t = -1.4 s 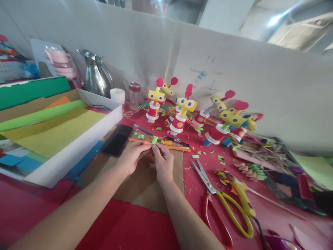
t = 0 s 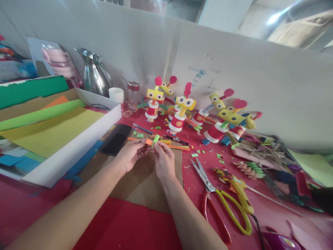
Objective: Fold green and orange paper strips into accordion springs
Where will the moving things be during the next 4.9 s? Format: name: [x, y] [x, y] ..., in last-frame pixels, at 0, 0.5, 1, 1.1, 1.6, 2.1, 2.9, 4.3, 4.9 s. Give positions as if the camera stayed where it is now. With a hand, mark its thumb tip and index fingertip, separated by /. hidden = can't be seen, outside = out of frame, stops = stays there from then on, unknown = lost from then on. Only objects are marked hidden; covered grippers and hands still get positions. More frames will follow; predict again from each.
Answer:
green and orange folded paper spring: [153, 141] [153, 142] [151, 141] [151, 140] [151, 141] [148, 142] [146, 139] [150, 143] [149, 144]

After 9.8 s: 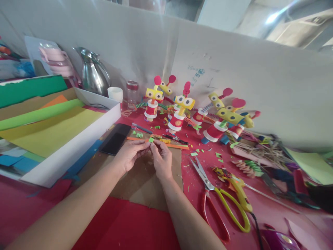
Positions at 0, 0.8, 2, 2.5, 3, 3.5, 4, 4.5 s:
right hand: [153, 144]/[151, 141] [154, 143]/[154, 141] [151, 145]/[151, 142] [150, 145]/[151, 142] [152, 145]/[152, 141] [152, 145]/[152, 138] [154, 146]/[152, 140] [159, 151]/[154, 140]

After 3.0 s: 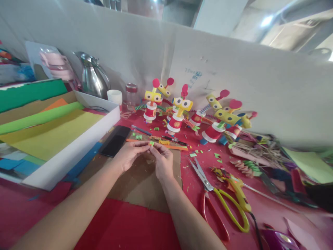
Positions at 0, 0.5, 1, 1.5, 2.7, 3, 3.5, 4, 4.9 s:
yellow hot glue gun: [235, 186] [235, 186] [235, 186] [235, 186] [231, 177] [229, 170] [187, 163] [182, 164] [184, 165]
right hand: [151, 147]/[152, 143] [151, 147]/[151, 140] [153, 148]/[152, 142] [158, 152]/[154, 142] [229, 174]/[231, 181] [216, 169]/[217, 169] [178, 169]/[176, 176] [172, 169]/[169, 166] [175, 169]/[173, 171]

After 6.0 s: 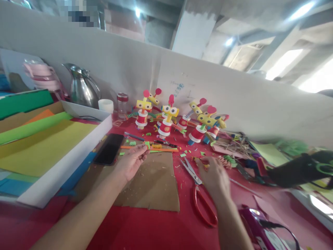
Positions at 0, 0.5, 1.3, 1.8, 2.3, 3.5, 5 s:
green and orange folded paper spring: [147, 145] [154, 149] [155, 152] [156, 154] [158, 156] stops
yellow hot glue gun: [206, 164] [212, 171] stops
left hand: [147, 148]/[146, 146] [153, 152]/[152, 149] [156, 154]/[154, 152] [157, 156]/[156, 154] [157, 155]/[157, 156] [156, 157]/[156, 153] [157, 158]/[155, 158]
right hand: [195, 161]/[197, 162] [156, 156]/[155, 154] [159, 157]/[158, 154] [160, 157]/[159, 154] [160, 159]/[160, 157] [159, 158]/[159, 157] [158, 158]/[159, 157]

